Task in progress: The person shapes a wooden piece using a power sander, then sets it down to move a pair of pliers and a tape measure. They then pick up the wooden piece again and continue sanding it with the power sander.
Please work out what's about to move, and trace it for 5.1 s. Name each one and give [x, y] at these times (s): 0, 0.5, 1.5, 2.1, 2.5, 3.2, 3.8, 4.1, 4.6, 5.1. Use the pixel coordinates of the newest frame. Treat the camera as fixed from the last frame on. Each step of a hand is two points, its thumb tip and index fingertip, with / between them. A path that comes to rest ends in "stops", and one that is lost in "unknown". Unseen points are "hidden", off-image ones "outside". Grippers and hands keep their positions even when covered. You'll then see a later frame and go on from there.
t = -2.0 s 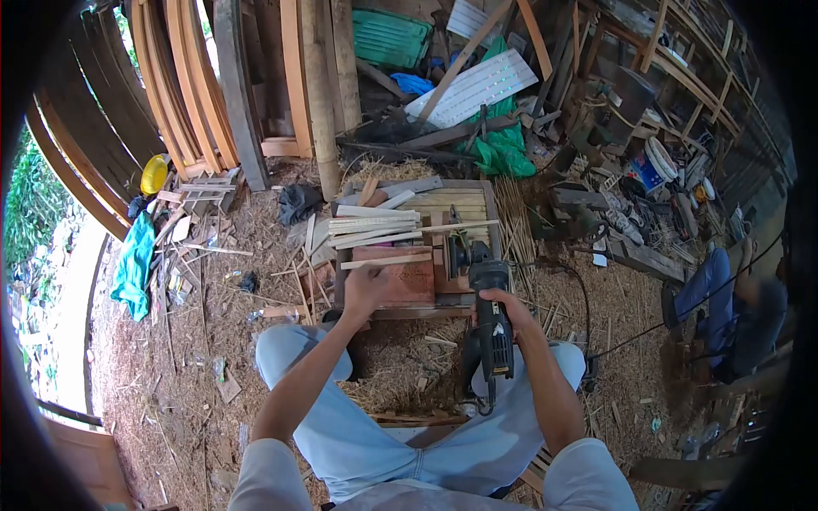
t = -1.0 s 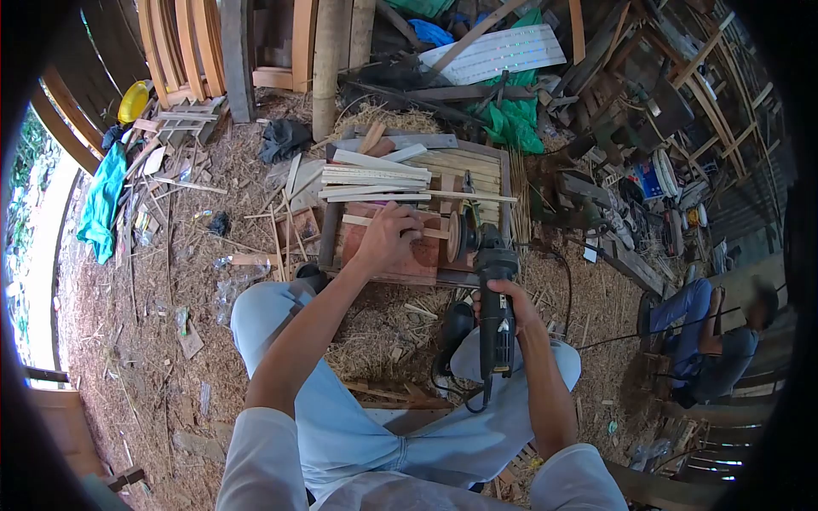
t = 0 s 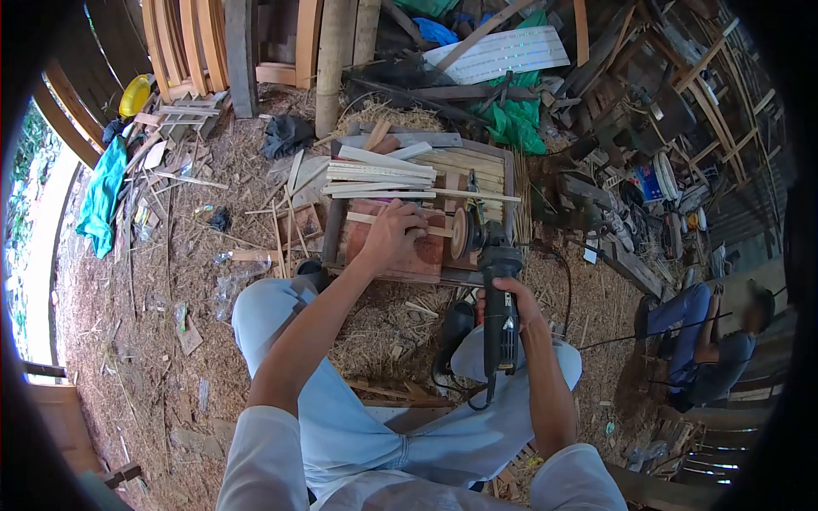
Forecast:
black power sander: [498, 285] [499, 285] [516, 249] [509, 244] [529, 245] [525, 245] [522, 239] [516, 240] [505, 242] [495, 234]
thin pale wooden stick: [476, 194] [476, 194] [476, 194] [476, 194] [476, 194] [476, 194] [474, 138] [466, 170] stops
left hand: [420, 231]/[424, 225] [420, 230]/[423, 225] [491, 346]/[482, 272] [511, 311]/[492, 296] [520, 309]/[494, 284] [456, 200]/[450, 193] [474, 171]/[466, 156] [462, 187]/[461, 166] [396, 196]/[403, 158] [404, 201]/[412, 176]
right hand: [496, 279]/[483, 287] [497, 276]/[483, 286] [522, 227]/[498, 231] [509, 230]/[493, 232] [512, 250]/[517, 246] [515, 244]/[516, 249] [513, 236]/[512, 241] [506, 242]/[505, 245] [493, 244]/[495, 245] [483, 241]/[487, 233]

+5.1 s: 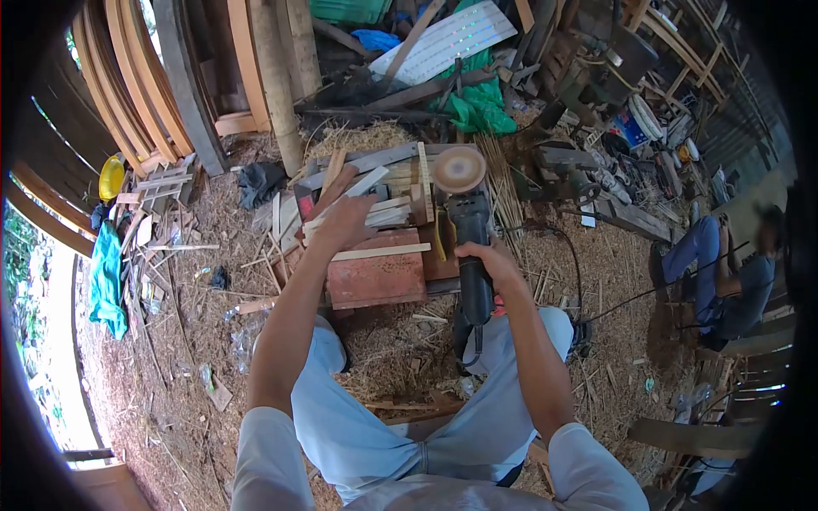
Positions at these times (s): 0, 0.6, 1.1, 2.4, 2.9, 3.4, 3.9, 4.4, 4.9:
black power sander: [470, 238] [466, 246] [466, 243] [480, 241] [483, 239] [475, 243] [485, 242] stops
bundle of pale wooden strips: [358, 217] [367, 253] [364, 251] [376, 217] [375, 231] [368, 212] [367, 238] stops
left hand: [373, 228]/[375, 201] [381, 262]/[389, 237] [381, 258]/[382, 222] [391, 235]/[380, 204] [400, 228]/[389, 211] [391, 216]/[382, 208] [392, 243]/[381, 207] [407, 239]/[412, 227] [413, 239]/[417, 223]
right hand: [458, 249]/[463, 238] [458, 262]/[471, 238] [454, 261]/[476, 232] [468, 256]/[490, 228] [471, 261]/[485, 231] [462, 265]/[476, 238] [473, 261]/[480, 236] [476, 262]/[483, 247] [477, 262]/[484, 248]

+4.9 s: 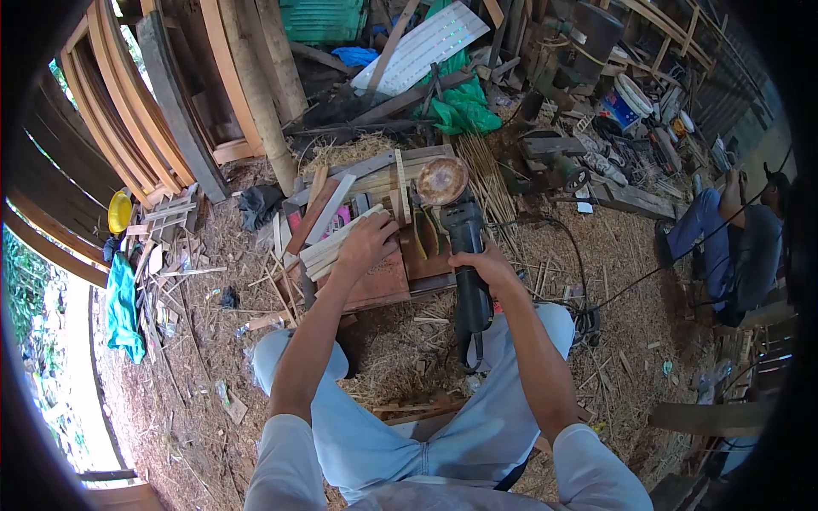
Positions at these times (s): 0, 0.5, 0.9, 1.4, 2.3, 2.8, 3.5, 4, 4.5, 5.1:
black power sander: [465, 240] [465, 242] [464, 242] [464, 240] [475, 240] [499, 233] [480, 234] [471, 236] [482, 235] [464, 236]
bundle of pale wooden strips: [345, 244] [342, 243] [342, 244] [351, 238] [357, 235] [437, 203] stops
flat whitish wooden slat: [331, 208] [331, 208] [331, 208] [331, 208] [331, 208] [331, 208] [339, 193] [340, 184] [396, 191] [396, 191]
left hand: [393, 242]/[394, 226] [402, 238]/[398, 226] [401, 239]/[399, 227] [374, 249]/[356, 203] [364, 245]/[358, 218] [450, 186]/[419, 170] [354, 195]/[350, 182] [332, 193]/[333, 200] [383, 204]/[383, 197] [315, 217]/[305, 207]
right hand: [454, 257]/[463, 243] [451, 260]/[467, 242] [451, 262]/[469, 241] [452, 261]/[465, 241] [461, 258]/[472, 243] [487, 245]/[494, 239] [469, 246]/[475, 241] [456, 250]/[464, 244] [469, 251]/[476, 243] [451, 253]/[462, 245]

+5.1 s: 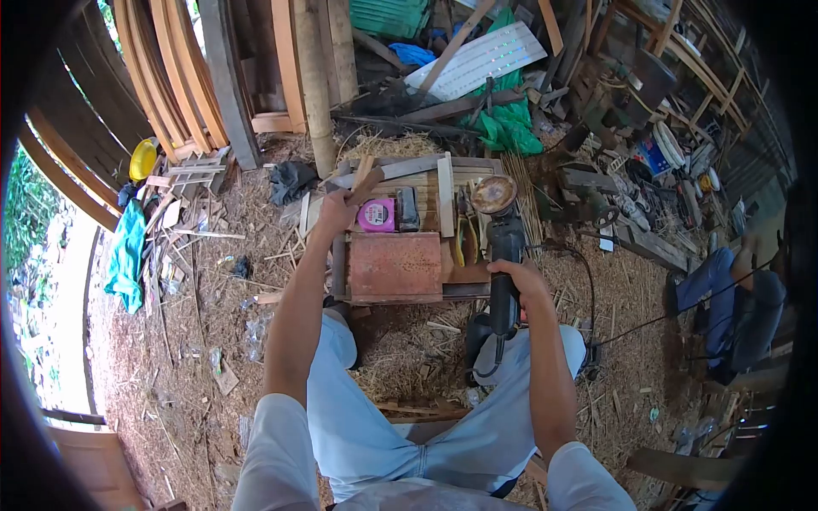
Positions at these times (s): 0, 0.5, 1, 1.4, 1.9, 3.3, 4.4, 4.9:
black power sander: [505, 250] [505, 251] [509, 243] [525, 231] [524, 233] [494, 250] [517, 238] [529, 243]
reddish-brown wooden slat: [354, 198] [378, 184] [398, 235] [394, 243] stops
left hand: [356, 203]/[348, 191] [369, 175]/[378, 178] [433, 260]/[429, 231] [524, 321]/[497, 272] [507, 325]/[486, 268] [465, 226]/[465, 198] [492, 327]/[487, 269] [510, 334]/[496, 277]
right hand: [491, 264]/[499, 258] [492, 264]/[499, 257] [493, 255]/[500, 247] [521, 241]/[513, 238] [511, 247]/[505, 235] [481, 261]/[485, 246] [507, 231]/[508, 231] [518, 236]/[519, 236]

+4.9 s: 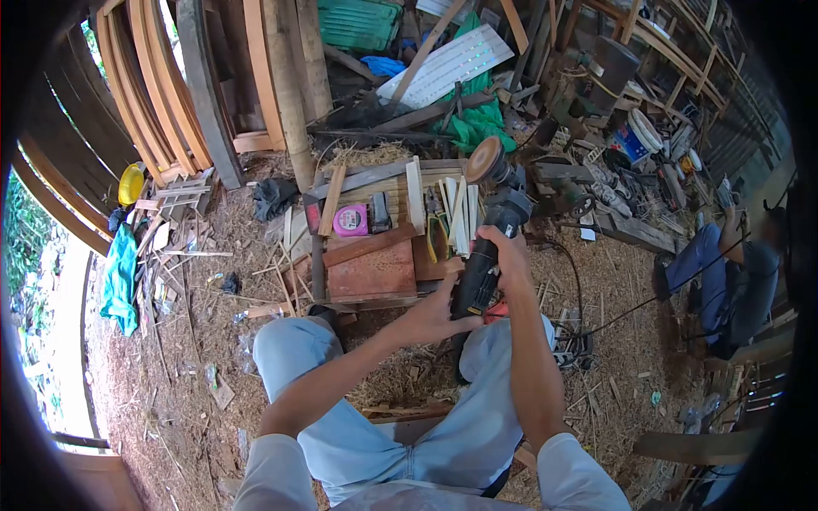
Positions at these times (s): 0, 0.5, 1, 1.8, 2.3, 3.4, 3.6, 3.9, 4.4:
black power sander: [493, 233] [461, 236] [436, 268] [401, 282] [384, 290] [408, 272] [385, 286] [385, 286] [401, 272]
reddish-brown wooden slat: [369, 244] [369, 244] [359, 251] [347, 272] [349, 275] [359, 262] [354, 272] [351, 275] [362, 268]
left hand: [480, 321]/[464, 268] [466, 326]/[466, 297] [329, 264]/[319, 237] [314, 287]/[314, 296] [326, 278]/[325, 288] [324, 278]/[326, 289] [327, 280]/[326, 287] stops
right hand: [481, 226]/[484, 227] [456, 239]/[447, 232] [422, 288]/[432, 269] [385, 302]/[400, 279] [374, 316]/[387, 288] [397, 296]/[408, 274] [374, 311]/[385, 282] [377, 312]/[386, 283] [390, 295]/[403, 271]

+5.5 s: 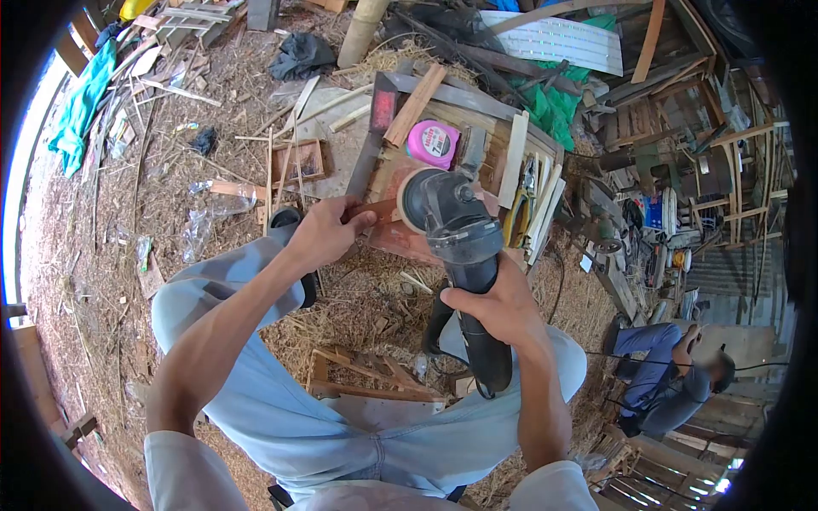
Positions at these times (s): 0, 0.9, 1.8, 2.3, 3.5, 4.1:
black power sander: [468, 262] [503, 253] [463, 262] [526, 254] [512, 250] [504, 249]
reddish-brown wooden slat: [390, 211] [411, 207] [388, 212] [418, 201] [403, 208] [403, 205]
left hand: [371, 211]/[360, 209] [368, 216]/[358, 216] [369, 214]/[359, 213] [367, 213]/[360, 217] [350, 215]/[346, 217] [348, 210]/[342, 213]
right hand: [448, 289]/[468, 250] [482, 276]/[493, 248] [446, 293]/[461, 252] [505, 269]/[515, 245] [494, 274]/[505, 246] [487, 272]/[496, 246]

